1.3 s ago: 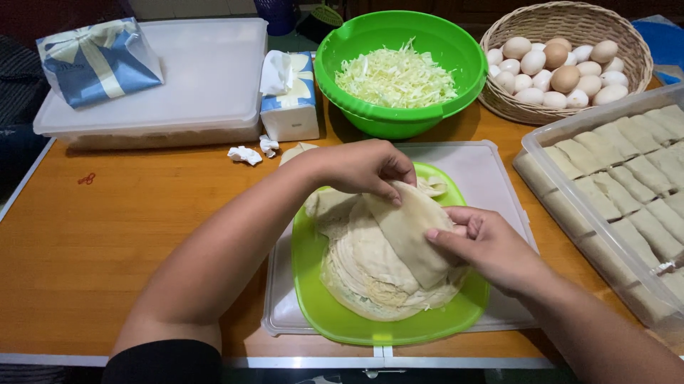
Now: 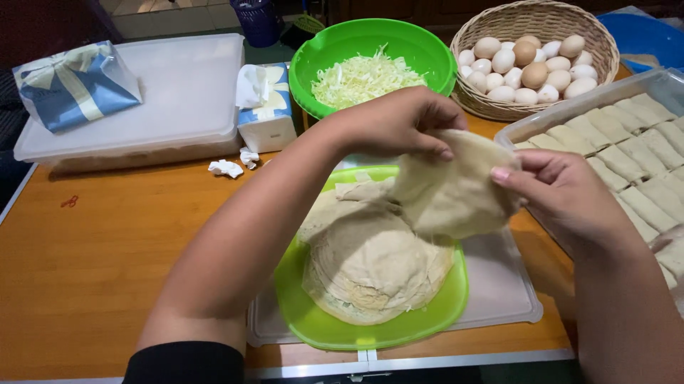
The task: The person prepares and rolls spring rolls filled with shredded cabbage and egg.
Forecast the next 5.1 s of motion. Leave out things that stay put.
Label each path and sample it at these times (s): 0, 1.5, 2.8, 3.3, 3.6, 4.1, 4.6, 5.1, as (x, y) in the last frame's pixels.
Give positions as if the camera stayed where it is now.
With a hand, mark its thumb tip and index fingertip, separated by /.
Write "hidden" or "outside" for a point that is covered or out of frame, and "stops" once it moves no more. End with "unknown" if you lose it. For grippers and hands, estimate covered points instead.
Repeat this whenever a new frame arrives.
round spring roll wrapper: (454, 187) (487, 188) (428, 212) (404, 228) (403, 235) (372, 214) (373, 276) (382, 259)
lime green plate with stack of wrappers: (371, 259) (367, 255) (132, 259) (124, 261) stops
left hand: (449, 160)/(462, 145) (287, 247)/(272, 253) (46, 302)/(51, 306) (272, 277)/(277, 245) (358, 243)/(359, 215) (351, 193)/(357, 179) (390, 279)/(389, 260) (358, 251)/(359, 232)
right hand: (501, 176)/(484, 174) (514, 144)/(500, 152) (455, 178)/(435, 176) (440, 210)/(413, 194) (434, 224)/(410, 198) (428, 226)/(412, 203) (417, 292)/(386, 210) (410, 241)/(394, 238)

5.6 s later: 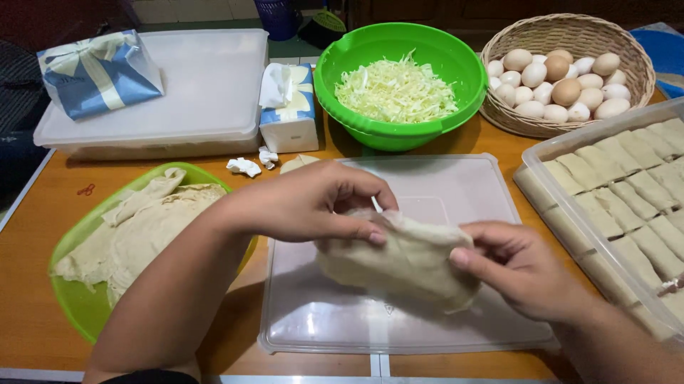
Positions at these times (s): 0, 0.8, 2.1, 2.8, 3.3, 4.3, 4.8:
round spring roll wrapper: (398, 259) (399, 258) (396, 244) (395, 248) (391, 245) stops
left hand: (382, 238)/(392, 228) (402, 216)/(407, 204) (395, 194)/(392, 187) (344, 260)/(344, 251) (346, 287)/(346, 276) (336, 218)/(330, 212) (345, 236)/(341, 221)
right hand: (459, 257)/(439, 245) (423, 233)/(422, 219) (426, 216)/(425, 194) (445, 292)/(426, 282) (438, 294)/(420, 278) (457, 270)/(444, 261) (442, 253)/(440, 243)

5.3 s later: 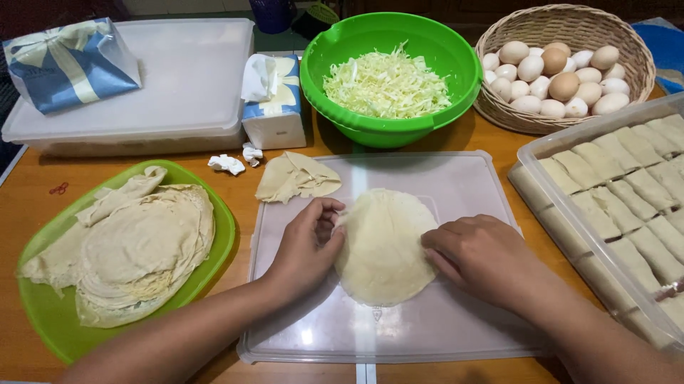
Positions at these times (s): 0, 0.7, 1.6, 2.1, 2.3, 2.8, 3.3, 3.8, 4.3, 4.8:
left hand: (344, 231)/(341, 211) (331, 232)/(330, 206) (379, 214)/(383, 195) (382, 208)/(385, 195) (378, 202)/(383, 188) (379, 203)/(387, 191) (377, 206)/(386, 197) (392, 216)/(398, 191) (397, 220)/(400, 201) (393, 215)/(401, 193)
right hand: (431, 255)/(426, 244) (434, 234)/(438, 224) (430, 225)/(433, 221) (419, 228)/(431, 215) (429, 220)/(432, 208) (437, 216)/(448, 191) (435, 218)/(445, 202) (429, 221)/(425, 206) (425, 224)/(418, 208) (430, 224)/(428, 198)

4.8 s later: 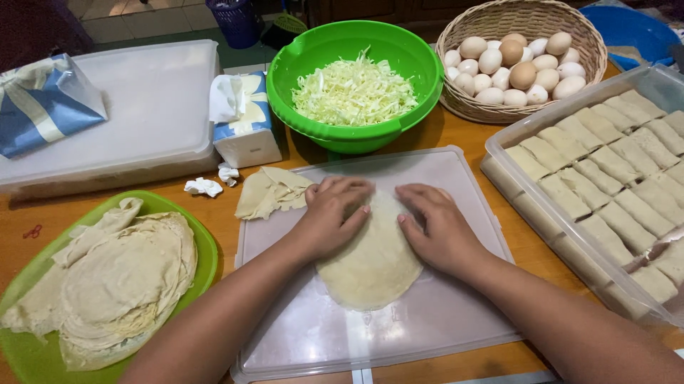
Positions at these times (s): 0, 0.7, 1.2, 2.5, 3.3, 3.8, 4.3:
round spring roll wrapper: (370, 254) (376, 253) (371, 256) (356, 247) stops
left hand: (366, 213)/(372, 192) (367, 253)/(367, 203) (354, 216)/(359, 204) (370, 369)/(378, 354) outside unknown
right hand: (402, 219)/(399, 194) (397, 237)/(398, 192) (397, 232)/(399, 222) (508, 350)/(509, 337) (651, 357)/(654, 346) outside (530, 207)/(525, 195)

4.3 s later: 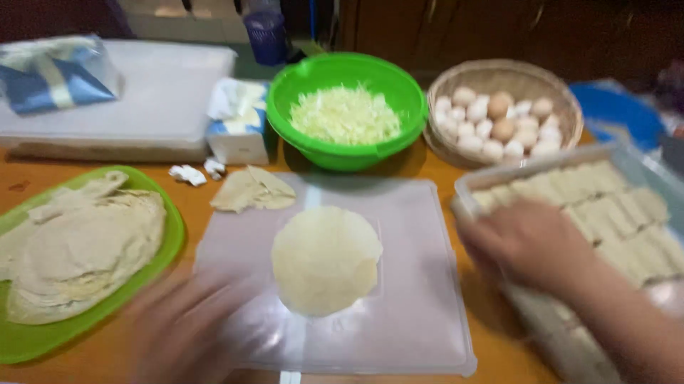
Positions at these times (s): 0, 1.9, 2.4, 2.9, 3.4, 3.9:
clear water bottle with blue cap: hidden hidden hidden (412, 150) (187, 235) (103, 284)
left hand: (248, 373)/(255, 369) outside (571, 272)/(571, 252) (390, 279)/(331, 158) (230, 284)/(211, 194) (169, 322)/(206, 286)

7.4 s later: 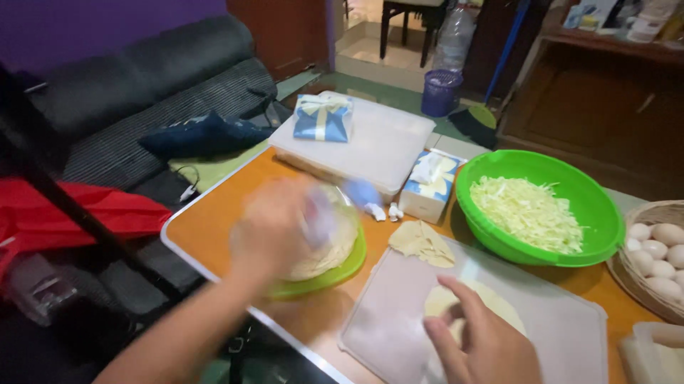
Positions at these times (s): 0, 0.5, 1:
clear water bottle with blue cap: (305, 217) (241, 152) (239, 148)
left hand: (320, 230)/(310, 200) (260, 147)/(222, 134) (263, 167)/(220, 156)

